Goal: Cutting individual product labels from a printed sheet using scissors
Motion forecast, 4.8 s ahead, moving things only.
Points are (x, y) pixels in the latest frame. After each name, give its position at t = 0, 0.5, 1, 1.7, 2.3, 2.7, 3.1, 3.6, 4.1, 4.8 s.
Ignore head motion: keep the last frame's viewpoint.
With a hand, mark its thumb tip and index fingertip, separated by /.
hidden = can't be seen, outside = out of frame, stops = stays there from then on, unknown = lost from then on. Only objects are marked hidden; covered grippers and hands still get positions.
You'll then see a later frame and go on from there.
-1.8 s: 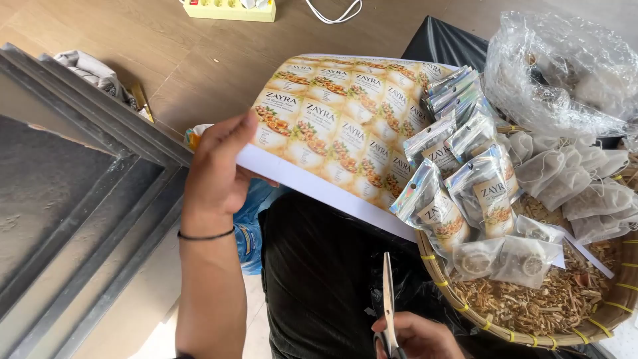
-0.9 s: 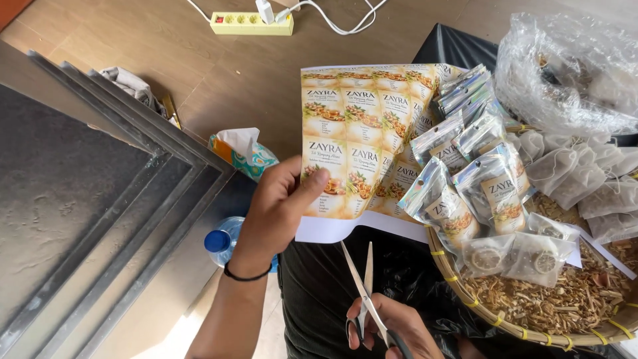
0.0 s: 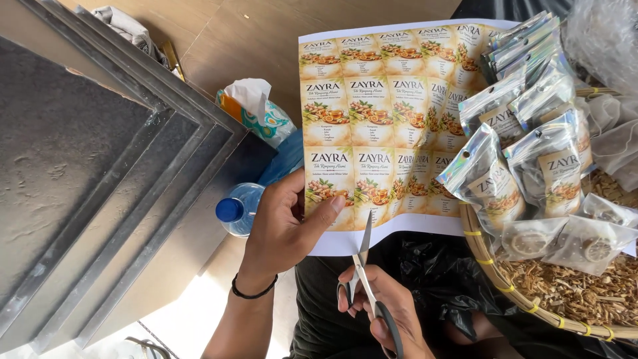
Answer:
black-handled scissors: (360, 267) (347, 269) (342, 265) (340, 265) (338, 265) (337, 264) stops
printed sheet of labels: (394, 135) (383, 133) (375, 132) (375, 133) (372, 134) (372, 132) (372, 132) (372, 133) stops
left hand: (340, 198)/(347, 171) (340, 214)/(340, 178) (331, 218)/(333, 172) (330, 218)/(329, 175) (327, 217)/(327, 176) (326, 216)/(327, 175) (325, 216)/(325, 176) stops
right hand: (376, 320)/(340, 283) (364, 320)/(331, 285) (351, 312)/(326, 282) (349, 311)/(325, 283) (347, 310)/(322, 283) (343, 310)/(323, 281) (342, 310)/(322, 282) (335, 309)/(320, 280) (331, 309)/(320, 281) (326, 309)/(321, 283)

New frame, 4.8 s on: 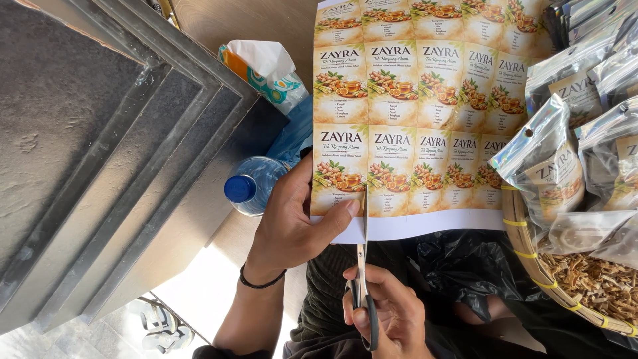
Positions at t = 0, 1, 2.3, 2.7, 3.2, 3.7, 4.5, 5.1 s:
black-handled scissors: (362, 257) (359, 260) (369, 257) (369, 256) (372, 256) (376, 253) (375, 252) (381, 245)
left hand: (356, 204)/(355, 157) (354, 181)/(370, 154) (360, 190)/(376, 173) (362, 187)/(372, 183) (364, 192)/(379, 178) (366, 195)/(371, 195) (360, 171)/(374, 157) (366, 174)/(382, 163)
right hand: (357, 311)/(346, 276) (351, 302)/(344, 274) (363, 291)/(353, 264) (363, 286)/(354, 260) (367, 286)/(359, 254) (370, 280)/(358, 250) (367, 276)/(362, 251) (374, 272)/(365, 247)

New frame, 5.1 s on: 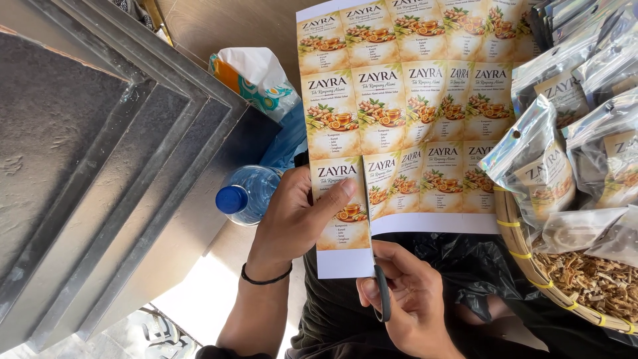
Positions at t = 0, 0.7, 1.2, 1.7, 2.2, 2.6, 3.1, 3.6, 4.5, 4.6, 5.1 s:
black-handled scissors: (373, 252) (371, 249) (397, 240) (464, 240) (433, 140) (456, 141) (435, 129) (391, 134) (443, 145) (430, 143) (395, 139)
printed sheet of labels: (409, 120) (408, 121) (401, 119) (406, 117) (395, 112) (391, 104) (385, 99) (387, 100) (380, 101) (382, 102) (371, 100)
left hand: (353, 182)/(370, 170) (351, 183)/(368, 169) (343, 180)/(357, 168) (333, 186)/(348, 165) (322, 176)/(342, 154) (323, 170)/(341, 145) (321, 172)/(340, 147) (320, 173)/(339, 147) (311, 173)/(333, 149) (312, 174)/(331, 146) (310, 173)/(335, 155)
right hand: (365, 280)/(357, 254) (364, 280)/(362, 252) (417, 298)/(387, 266) (503, 275)/(454, 258) (490, 147)/(448, 169) (494, 164)/(455, 150) (482, 154)/(472, 104) (441, 129)/(423, 106) (494, 158)/(468, 172) (475, 150)/(451, 169) (445, 118)/(411, 156)

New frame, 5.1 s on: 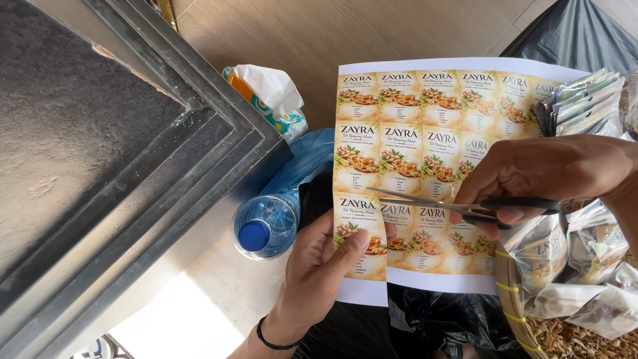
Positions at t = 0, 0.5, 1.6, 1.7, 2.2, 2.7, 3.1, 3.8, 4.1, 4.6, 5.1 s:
black-handled scissors: (441, 205) (429, 204) (441, 204) (436, 202) (427, 200) stops
left hand: (366, 231)/(385, 213) (365, 229)/(377, 200) (366, 204)/(378, 192) (365, 204)/(378, 193) (367, 204)/(379, 194) (368, 204)/(380, 206) (368, 203)/(382, 203) (368, 206)/(380, 214) (369, 209)/(381, 193) (368, 208)/(381, 198) (369, 208)/(380, 205)
right hand: (497, 198)/(452, 223) (481, 202)/(438, 226) (487, 217)/(452, 229) (484, 209)/(449, 228) (486, 192)/(441, 193) (491, 169)/(446, 201) (484, 162)/(441, 188) (479, 196)/(440, 201) (475, 200)/(442, 204) (470, 194)/(444, 212) (472, 201)/(439, 201)

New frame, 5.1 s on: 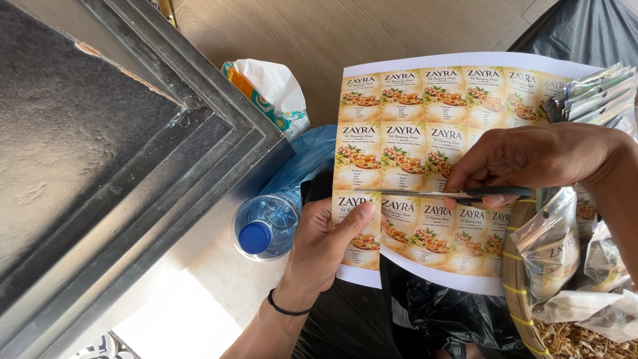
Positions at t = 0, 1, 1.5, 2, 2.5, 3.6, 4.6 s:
black-handled scissors: (431, 194) (425, 194) (419, 193) (414, 193) (405, 194) outside outside
printed sheet of labels: (437, 169) (434, 168) (433, 168) (429, 168) (425, 166) (489, 196) (489, 196)
single ZAYRA label: hidden hidden hidden hidden (357, 244) (546, 333) outside
left hand: (371, 209)/(383, 205) (373, 206)/(385, 226) (373, 206)/(383, 230) (374, 207)/(382, 235) (375, 209)/(383, 231) (562, 307)/(503, 326) outside
right hand: (477, 200)/(443, 200) (468, 196)/(436, 203) (463, 199)/(429, 199) (456, 202)/(426, 207) (445, 203)/(417, 212) outside outside

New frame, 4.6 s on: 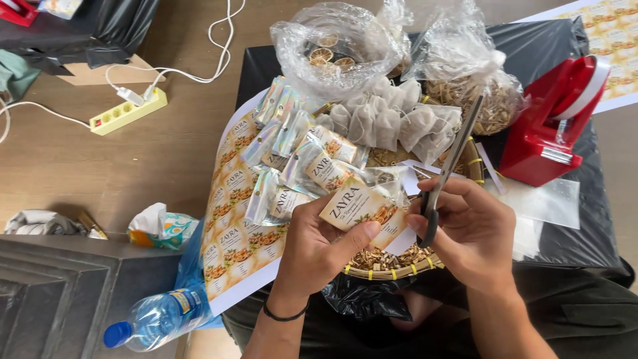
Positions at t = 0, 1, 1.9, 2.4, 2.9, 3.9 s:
black-handled scissors: (438, 189) (410, 180) (347, 220) (330, 227) (332, 225) (335, 222)
single ZAYRA label: (367, 214) (338, 201) (281, 189) (291, 190) (294, 189) (296, 189)
left hand: (376, 224)/(377, 218) (343, 224)/(340, 199) (300, 187)/(299, 191) (310, 189)/(304, 187) (316, 197)/(305, 180) (318, 196)/(314, 187)
right hand: (409, 221)/(420, 190) (379, 212)/(395, 186) (339, 268)/(336, 237) (320, 267)/(324, 245) (325, 264)/(325, 239) (330, 260)/(328, 234)

